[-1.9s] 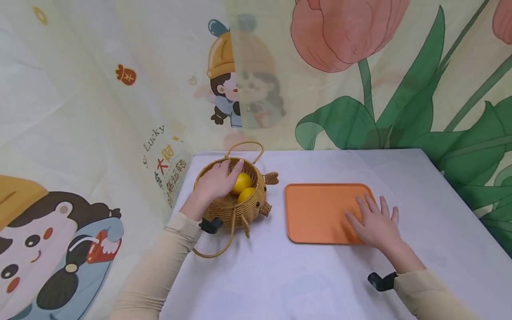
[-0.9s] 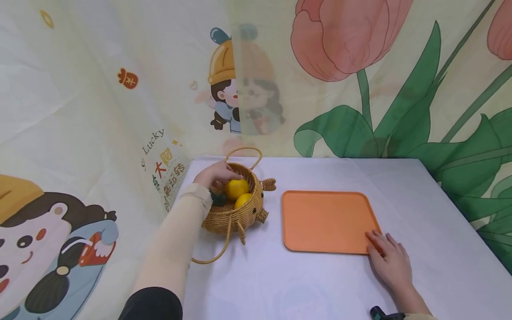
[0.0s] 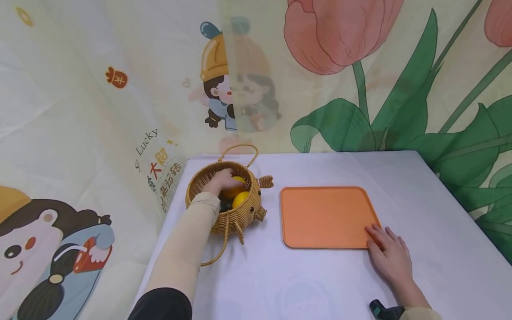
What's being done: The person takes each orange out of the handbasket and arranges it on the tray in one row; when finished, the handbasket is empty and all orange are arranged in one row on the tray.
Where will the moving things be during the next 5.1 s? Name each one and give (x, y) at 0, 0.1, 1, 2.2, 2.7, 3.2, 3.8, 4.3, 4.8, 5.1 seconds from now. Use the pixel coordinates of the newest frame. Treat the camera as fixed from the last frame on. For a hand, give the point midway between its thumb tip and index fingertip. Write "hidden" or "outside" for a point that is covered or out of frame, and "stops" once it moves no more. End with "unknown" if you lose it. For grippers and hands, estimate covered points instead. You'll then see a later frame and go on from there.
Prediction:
yellow orange: (234, 187) (233, 186) (231, 187) (231, 187) (231, 187) (231, 188) (231, 186) (235, 182) (241, 171) (272, 171)
left hand: (239, 179) (238, 177) (236, 180) (236, 181) (235, 180) (233, 178) (235, 179) (238, 177) (241, 167) (269, 169)

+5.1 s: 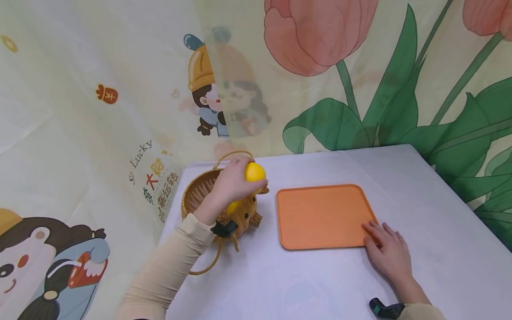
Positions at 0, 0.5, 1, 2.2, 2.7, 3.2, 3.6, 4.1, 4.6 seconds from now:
yellow orange: (254, 174) (290, 191) (299, 197) (303, 198) (322, 197) (331, 194) stops
left hand: (258, 172) (295, 189) (301, 191) (306, 192) (324, 190) (331, 186) (332, 183) (330, 182) (313, 188)

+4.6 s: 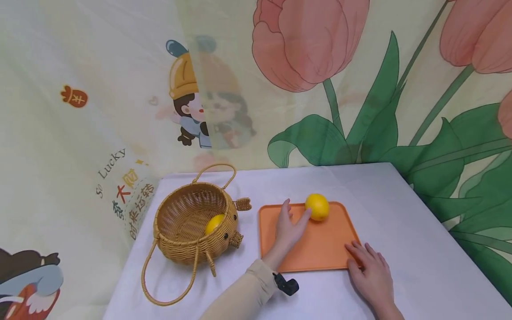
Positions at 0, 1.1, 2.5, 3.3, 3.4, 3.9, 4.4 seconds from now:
left hand: (298, 204) (231, 188) (201, 176) (199, 172) (200, 172) (207, 176) (214, 198)

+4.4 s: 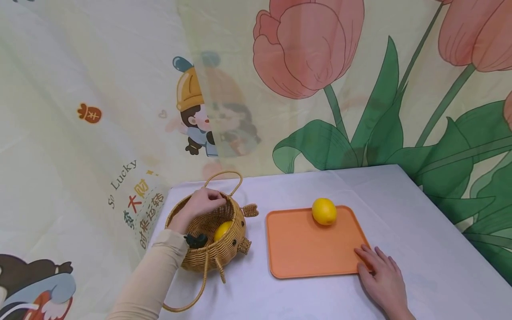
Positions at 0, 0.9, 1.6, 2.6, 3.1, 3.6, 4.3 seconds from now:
left hand: (222, 204) (228, 224) (227, 227) stops

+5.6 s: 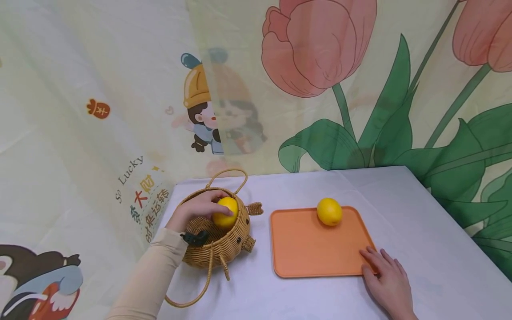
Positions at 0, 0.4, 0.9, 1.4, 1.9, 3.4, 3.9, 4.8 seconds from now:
yellow orange: (225, 212) (225, 210) (224, 207) (229, 201) (235, 200) (249, 201) stops
left hand: (230, 208) (228, 207) (227, 203) (229, 196) (235, 194) (249, 195) stops

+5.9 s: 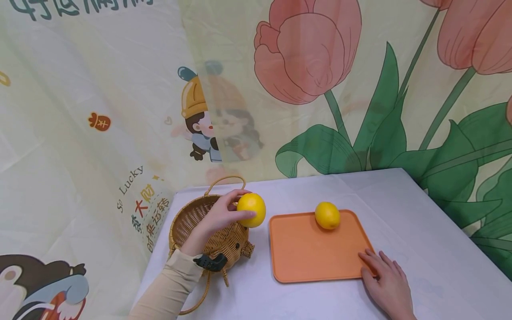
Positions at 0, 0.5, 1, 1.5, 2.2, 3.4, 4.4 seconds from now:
yellow orange: (251, 210) (252, 210) (254, 211) (256, 212) (261, 214) (268, 217) (278, 220)
left hand: (251, 204) (253, 205) (254, 205) (256, 206) (261, 209) (269, 212) (279, 214)

